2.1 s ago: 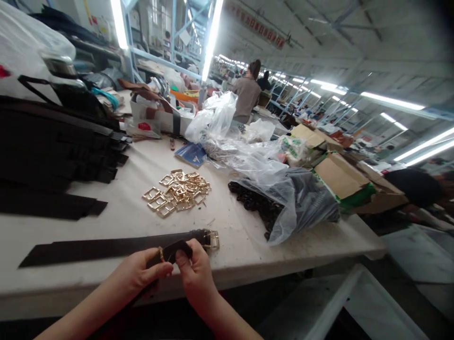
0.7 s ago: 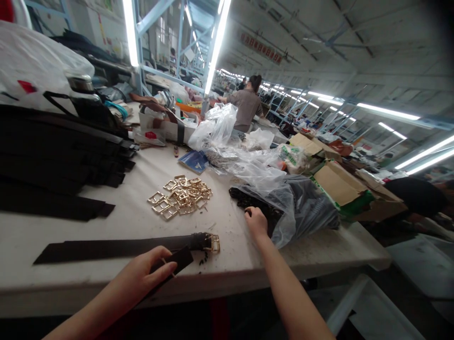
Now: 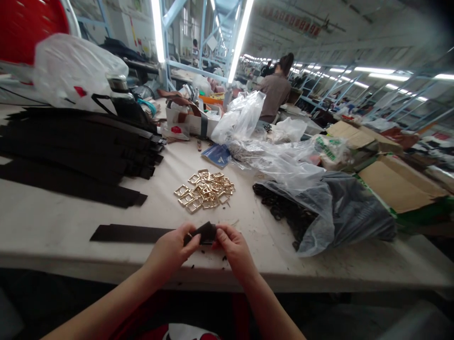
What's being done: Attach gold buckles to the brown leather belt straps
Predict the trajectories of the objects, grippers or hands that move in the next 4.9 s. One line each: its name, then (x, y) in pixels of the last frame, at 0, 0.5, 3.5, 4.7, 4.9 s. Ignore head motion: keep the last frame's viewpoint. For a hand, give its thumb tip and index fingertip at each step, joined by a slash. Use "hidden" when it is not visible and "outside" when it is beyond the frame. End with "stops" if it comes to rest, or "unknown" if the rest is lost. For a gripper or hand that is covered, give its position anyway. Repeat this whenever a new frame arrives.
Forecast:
brown leather belt strap: (174, 267) (171, 272) (153, 229) stops
gold buckle: (192, 237) (192, 244) (232, 227) stops
dark leather keeper loop: (215, 230) (208, 235) (221, 223) stops
brown leather belt strap: (67, 187) (67, 187) (73, 228) (159, 299) (147, 308)
dark leather keeper loop: hidden hidden hidden (215, 223) (205, 236)
left hand: (199, 238)/(196, 240) (201, 244)/(198, 243) (139, 224)/(142, 212) (211, 234)/(209, 245) (211, 240)/(209, 252)
right hand: (217, 230)/(212, 231) (210, 229)/(205, 229) (243, 233)/(245, 220) (220, 222)/(219, 223) (210, 233)/(205, 228)

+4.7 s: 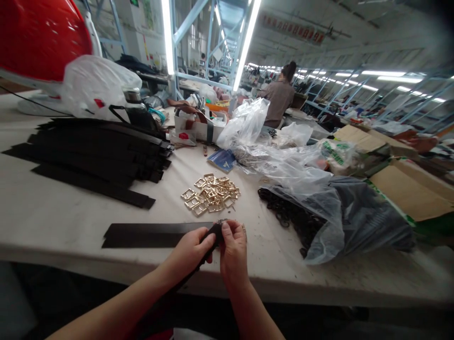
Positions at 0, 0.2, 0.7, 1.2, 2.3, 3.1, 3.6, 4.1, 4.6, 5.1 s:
brown leather belt strap: (174, 285) (174, 289) (172, 296) (160, 293) (145, 285) (137, 295) (145, 306) (141, 309) (148, 313) (146, 324)
dark leather keeper loop: (221, 226) (212, 238) (204, 244) (206, 241) hidden hidden hidden hidden hidden hidden
gold buckle: hidden hidden hidden hidden (198, 232) (211, 237) (204, 244) (188, 260) (188, 264) (187, 272)
left hand: (218, 237)/(215, 247) (217, 242)/(216, 254) (208, 250)/(209, 260) (204, 256)/(207, 258) (190, 228)/(190, 232) (183, 259)/(182, 267) (189, 273)/(197, 270) (191, 271)/(190, 273) (192, 265)/(190, 275) (193, 272)/(190, 280)
right hand: (226, 225)/(225, 226) (217, 235)/(212, 230) (207, 244)/(198, 229) (213, 234)/(208, 236) (197, 235)/(201, 238) (214, 236)/(214, 232) (210, 243)/(209, 238) (193, 259)/(192, 254) (201, 255)/(196, 254) (199, 261)/(196, 261)

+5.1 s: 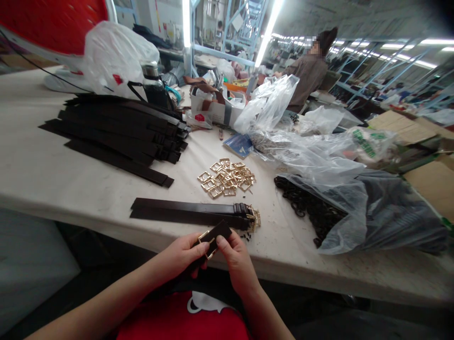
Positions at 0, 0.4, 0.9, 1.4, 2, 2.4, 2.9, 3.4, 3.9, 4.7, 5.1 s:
brown leather belt strap: (174, 280) (181, 279) (201, 241) (204, 246) (190, 256) (186, 258) (178, 258) (174, 274) (162, 294) (166, 252) (194, 213)
gold buckle: (207, 244) (205, 245) (216, 234) (221, 232) (211, 227) (211, 228) (217, 230) (231, 240) (224, 256) (250, 241) (252, 215)
dark leather keeper loop: hidden hidden hidden (274, 211) (229, 216) (222, 222) (223, 232) (213, 243) (208, 259) (232, 242) (242, 211)
left hand: (213, 244)/(209, 251) (217, 250)/(210, 259) (228, 234)/(225, 228) (231, 229)/(226, 230) (221, 226)/(218, 228) (221, 231)/(219, 226) (220, 240)/(217, 224) (212, 253)/(218, 247) (206, 268)/(216, 258) (198, 249)/(193, 247) (200, 202)/(196, 204)
right hand: (218, 236)/(215, 236) (218, 241)/(221, 241) (292, 205)/(288, 205) (268, 210)/(269, 210) (238, 216)/(236, 217) (229, 220)/(227, 213) (221, 228)/(214, 230) (220, 236)/(216, 233) (213, 255)/(208, 256) (238, 233)/(232, 229) (251, 208)/(253, 205)

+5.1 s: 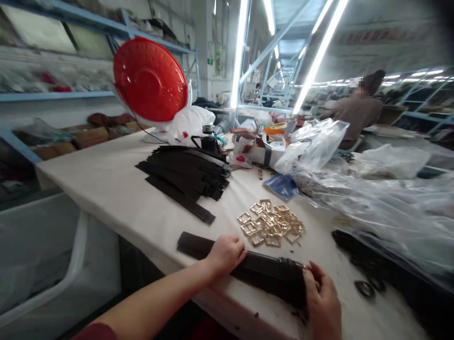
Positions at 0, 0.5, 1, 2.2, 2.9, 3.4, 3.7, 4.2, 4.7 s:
brown leather belt strap: (238, 259) (227, 251) stops
brown leather belt strap: (177, 196) (176, 200) (178, 210) (32, 220) (83, 239) (208, 288) (265, 323) (254, 335) (233, 328)
brown leather belt strap: hidden hidden (179, 214) (159, 209) (177, 213) stops
brown leather belt strap: hidden hidden (173, 194) (164, 199) stops
dark leather keeper loop: hidden hidden hidden hidden hidden hidden (369, 279) (303, 271) (273, 277)
left hand: (245, 246)/(239, 247) (195, 210)/(197, 212) (200, 218)/(203, 211) (84, 181)/(88, 186) (122, 202)/(132, 213) (220, 288)/(217, 293) (285, 315)/(272, 311) (284, 296)/(279, 299) (275, 292)/(268, 306)
right hand: (309, 270)/(309, 264) (333, 283)/(327, 275) (407, 306)/(398, 295) (198, 222)/(196, 220) (201, 209)/(201, 207) (328, 269)/(323, 261) (374, 288)/(368, 280) (310, 273)/(301, 277) (278, 277)/(271, 268)

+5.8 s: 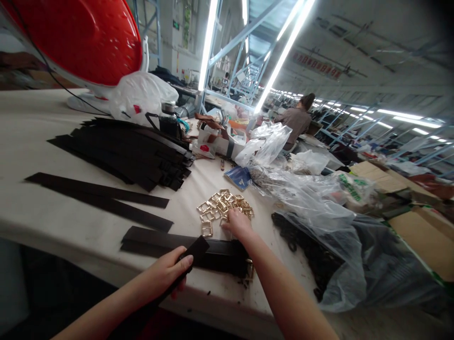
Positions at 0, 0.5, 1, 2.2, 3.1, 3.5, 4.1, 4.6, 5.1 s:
brown leather belt strap: (152, 304) (155, 314) (177, 287) (190, 289) outside outside outside (181, 321) (193, 303)
gold buckle: (225, 220) (225, 222) (226, 220) (211, 263) (202, 283) (202, 290) (200, 307) (209, 286) (217, 286)
left hand: (194, 258)/(190, 265) (192, 273)/(190, 275) (199, 270)/(195, 272) (212, 279)/(204, 285) (208, 293)/(204, 304) (209, 292)/(204, 303) (211, 313)/(201, 333) (218, 295)/(209, 303) (224, 285)/(223, 274)
right hand: (224, 225)/(229, 218) (225, 223)/(225, 220) (224, 227)/(228, 219) (217, 267)/(219, 262) (221, 272)/(214, 286) (221, 271)/(214, 277) (213, 311)/(215, 319) (220, 288)/(221, 291) (288, 245)/(285, 243)

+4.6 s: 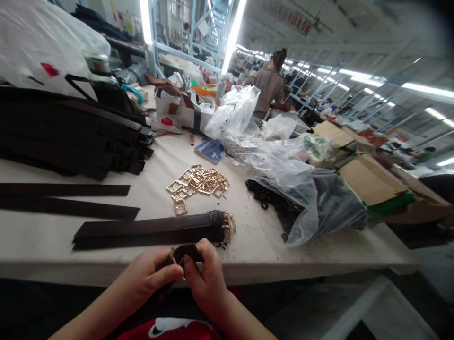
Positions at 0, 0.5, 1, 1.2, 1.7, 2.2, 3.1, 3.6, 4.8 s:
brown leather belt strap: (145, 302) (163, 281) (145, 292) (136, 304) (133, 306) (134, 307) (127, 317) (109, 336) outside
gold buckle: (176, 262) (189, 258) (182, 254) (180, 260) (170, 261) (170, 265) (170, 260) (186, 262) (190, 266)
dark leather keeper loop: hidden hidden (220, 234) (201, 247) (191, 239) (190, 247) (183, 250) (170, 273) (175, 279)
left hand: (185, 268)/(179, 276) (195, 256)/(195, 246) (188, 250)/(187, 250) (184, 257)/(182, 259) (177, 253)/(174, 261) (177, 262)/(177, 267) (173, 260)/(171, 239) (169, 286)/(172, 283) (174, 280)/(170, 279)
right hand: (189, 260)/(190, 263) (256, 207)/(254, 205) (220, 225)/(218, 239) (202, 231)/(201, 241) (194, 245)/(196, 231) (196, 241)/(196, 235) (197, 244)/(189, 236) (174, 267)/(186, 272) (181, 266)/(179, 260)

